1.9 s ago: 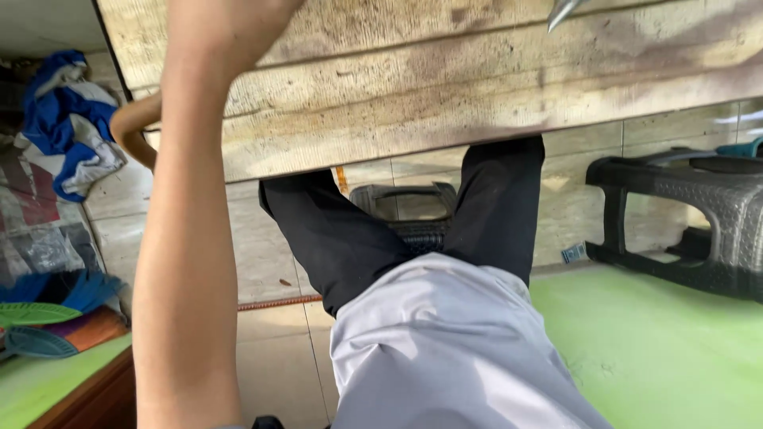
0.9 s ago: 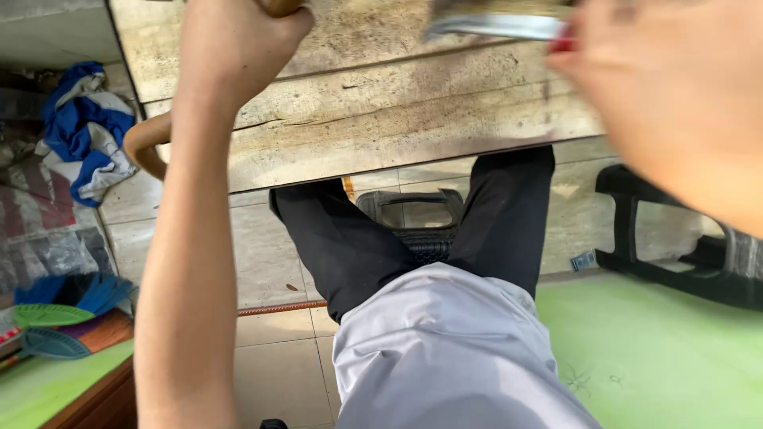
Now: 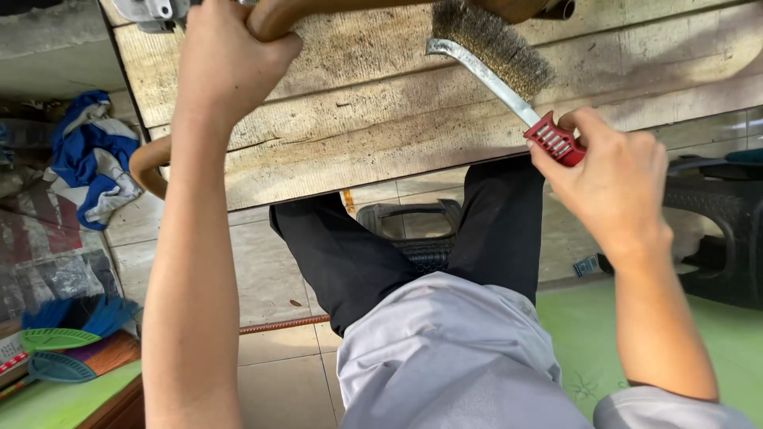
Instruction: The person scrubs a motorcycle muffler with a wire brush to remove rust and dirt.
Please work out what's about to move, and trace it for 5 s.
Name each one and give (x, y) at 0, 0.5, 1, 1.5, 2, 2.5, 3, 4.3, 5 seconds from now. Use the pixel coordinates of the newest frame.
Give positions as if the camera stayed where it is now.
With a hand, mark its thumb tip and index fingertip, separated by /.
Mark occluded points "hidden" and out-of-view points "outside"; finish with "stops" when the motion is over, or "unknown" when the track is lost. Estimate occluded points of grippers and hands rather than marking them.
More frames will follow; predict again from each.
rusty motorcycle muffler with pipe: (501, 7) outside outside outside outside outside outside outside outside
wire brush with red handle: (505, 86) (458, 69) (418, 39) (404, 6) (417, 35) (411, 61) (404, 14) (313, 32) (301, 48)
left hand: (282, 46)/(272, 25) (285, 51)/(274, 49) (280, 52)/(269, 59) (281, 45)/(264, 51) (282, 49)/(264, 53) (243, 73)/(221, 67) (250, 70)/(226, 77) (246, 71)/(233, 79) (236, 80)/(221, 85)
right hand: (532, 141)/(566, 128) (462, 122)/(477, 116) (410, 76)/(418, 68) (392, 43)/(397, 43) (405, 103)/(405, 95) (405, 100)/(408, 107) (395, 43)/(402, 66) (305, 48)/(317, 54) (312, 77)/(319, 75)

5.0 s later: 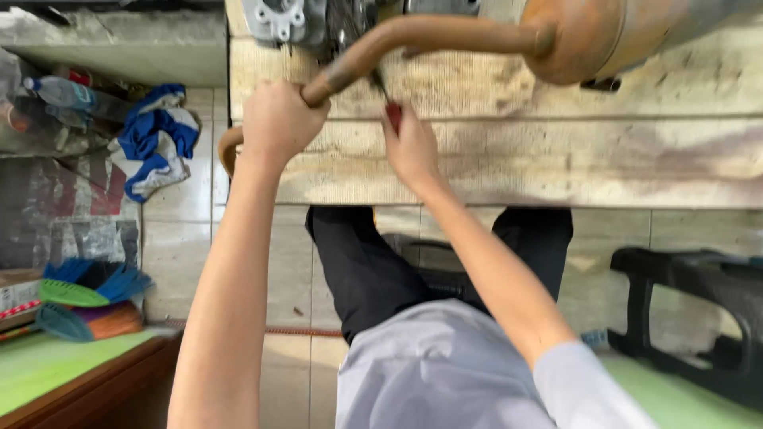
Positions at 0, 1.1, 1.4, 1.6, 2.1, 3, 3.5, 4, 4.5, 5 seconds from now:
rusty motorcycle muffler with pipe: (558, 38) (559, 43) (560, 33) (561, 59) (562, 53) (555, 34) (566, 39) (566, 39) (567, 45) (518, 57)
wire brush with red handle: (381, 88) (419, 89) (427, 87) (447, 70) (464, 78) (470, 71) (475, 63) (478, 104) (489, 171) (569, 15)
left hand: (325, 102)/(309, 103) (325, 105)/(308, 113) (321, 95)/(306, 101) (324, 94)/(307, 99) (324, 86)/(315, 72) (322, 100)/(297, 84) (312, 86)/(301, 89) (308, 88)/(302, 92) (308, 98)/(302, 102) (304, 91)/(300, 102)
right hand: (385, 113)/(390, 113) (416, 127)/(417, 126) (427, 137)/(435, 147) (440, 99)/(444, 106) (454, 109)/(461, 126) (459, 113)/(466, 125) (459, 88)/(452, 109) (457, 151)/(458, 166) (502, 237)/(503, 229) (600, 74)/(612, 31)

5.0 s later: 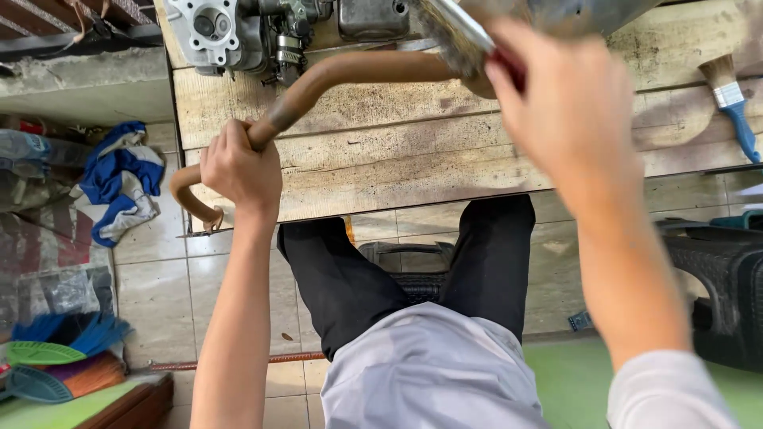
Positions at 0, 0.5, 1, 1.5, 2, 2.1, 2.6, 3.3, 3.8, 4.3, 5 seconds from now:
rusty motorcycle muffler with pipe: (447, 66) (479, 61) (475, 57) (473, 59) (476, 60) (440, 53) (379, 56) (480, 65) (479, 57) (290, 105) (530, 21)
wire brush with red handle: (463, 29) (492, 18) (504, 37) (514, 53) (532, 49) (538, 45) (460, 45) hidden hidden (305, 76) (254, 67)
right hand: (501, 75)/(501, 37) (549, 49)/(549, 20) unknown

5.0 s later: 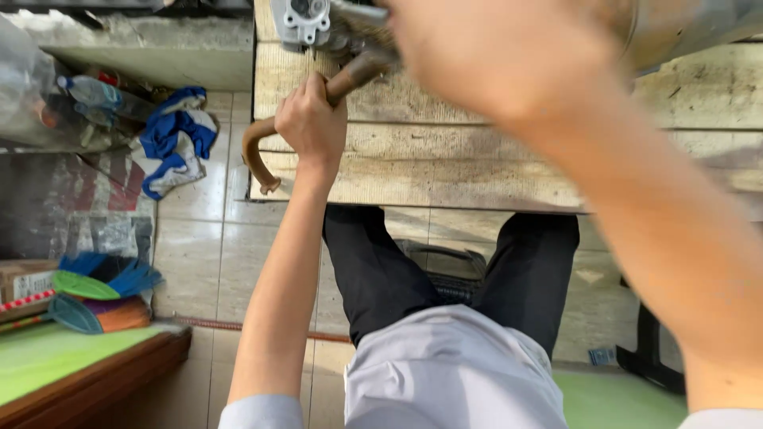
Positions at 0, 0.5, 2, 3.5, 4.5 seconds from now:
rusty motorcycle muffler with pipe: (626, 30) (339, 89) (623, 19) (557, 40) (569, 40)
wire brush with red handle: (364, 21) hidden (378, 46) (374, 71) (391, 95)

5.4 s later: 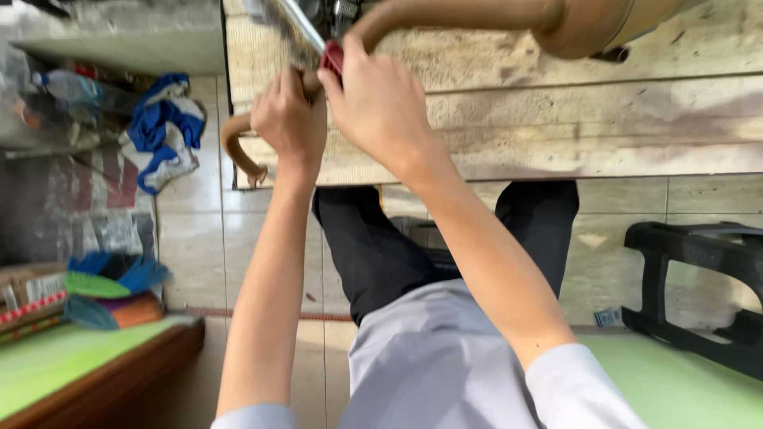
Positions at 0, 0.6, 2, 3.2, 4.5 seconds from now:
rusty motorcycle muffler with pipe: (570, 19) (559, 96) (498, 89) (482, 103) (485, 100)
wire brush with red handle: (303, 29) (624, 180) (584, 157) (539, 100) (551, 172)
left hand: (308, 77)/(298, 88) (351, 134)/(347, 123) (268, 32)/(244, 48) (279, 105)/(272, 97) (228, 120)/(250, 147)
right hand: (330, 91)/(353, 82) (610, 265)/(613, 263) (588, 231)/(612, 211) (545, 168)/(561, 133) (547, 224)/(565, 200)

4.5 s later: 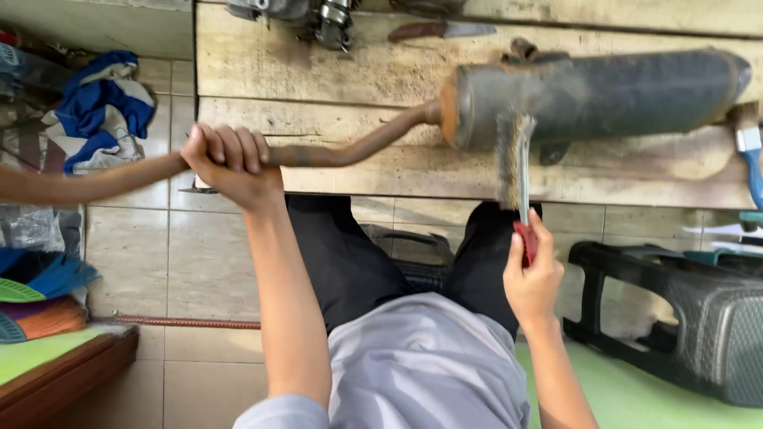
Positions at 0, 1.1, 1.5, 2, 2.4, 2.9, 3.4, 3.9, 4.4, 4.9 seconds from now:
rusty motorcycle muffler with pipe: (459, 108) (448, 108) (450, 118) (403, 104) (431, 132) (431, 130) (437, 131) (433, 139) (439, 134) (436, 132)
wire brush with red handle: (520, 179) (422, 138) (362, 209) (322, 201) (336, 208) (341, 212) (346, 197) (387, 164) (386, 133) (357, 191)
left hand: (191, 124)/(216, 153) (213, 193)/(236, 211) (216, 186)/(234, 206) (187, 221)/(209, 234) (214, 209)/(232, 224) (214, 219)/(233, 234) (217, 215)/(237, 230) (217, 217)/(237, 232) (221, 211)/(240, 227) (218, 212)/(240, 226)
right hand: (516, 229)/(533, 206) (446, 190)/(446, 167) (387, 240)/(386, 217) (365, 238)/(358, 213) (361, 247)/(358, 225) (371, 254)/(366, 228) (372, 250)/(365, 218) (409, 224)/(404, 194) (397, 201)/(400, 170) (385, 243)/(380, 214)

